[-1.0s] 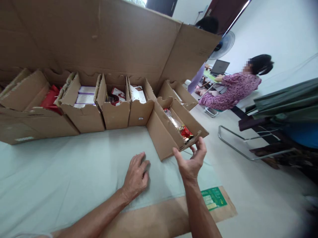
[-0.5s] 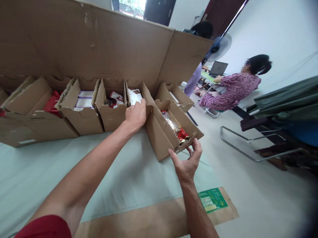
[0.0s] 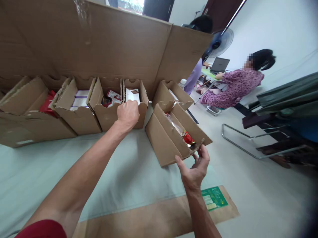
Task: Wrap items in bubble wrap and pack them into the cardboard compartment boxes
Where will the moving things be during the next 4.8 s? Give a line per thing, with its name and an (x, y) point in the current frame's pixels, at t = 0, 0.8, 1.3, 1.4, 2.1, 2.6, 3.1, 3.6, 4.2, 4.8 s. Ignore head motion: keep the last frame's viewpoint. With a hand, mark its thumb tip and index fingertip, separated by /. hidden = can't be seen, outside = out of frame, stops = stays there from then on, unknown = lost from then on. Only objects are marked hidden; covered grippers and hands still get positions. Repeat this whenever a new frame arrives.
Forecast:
cardboard box with red and gold packets: (175, 134) (159, 107) (157, 103) stops
cardboard box with white carton: (135, 102) (135, 102) (132, 104) (132, 105) (155, 161) (102, 134) (108, 125) stops
left hand: (132, 109)/(134, 109) (135, 115)/(139, 105) (125, 172)/(132, 165) (121, 174)/(129, 167) (117, 181)/(117, 157) (83, 162)/(69, 145) (81, 174)/(73, 153) (73, 208)/(81, 188) (72, 208)/(79, 186) (62, 202)/(62, 183)
right hand: (175, 155)/(201, 144) (151, 117)/(169, 109) (141, 116)/(141, 104) (140, 114)/(138, 110) (177, 192)/(183, 171) (128, 155)/(132, 137) (119, 164)/(120, 164) outside outside outside

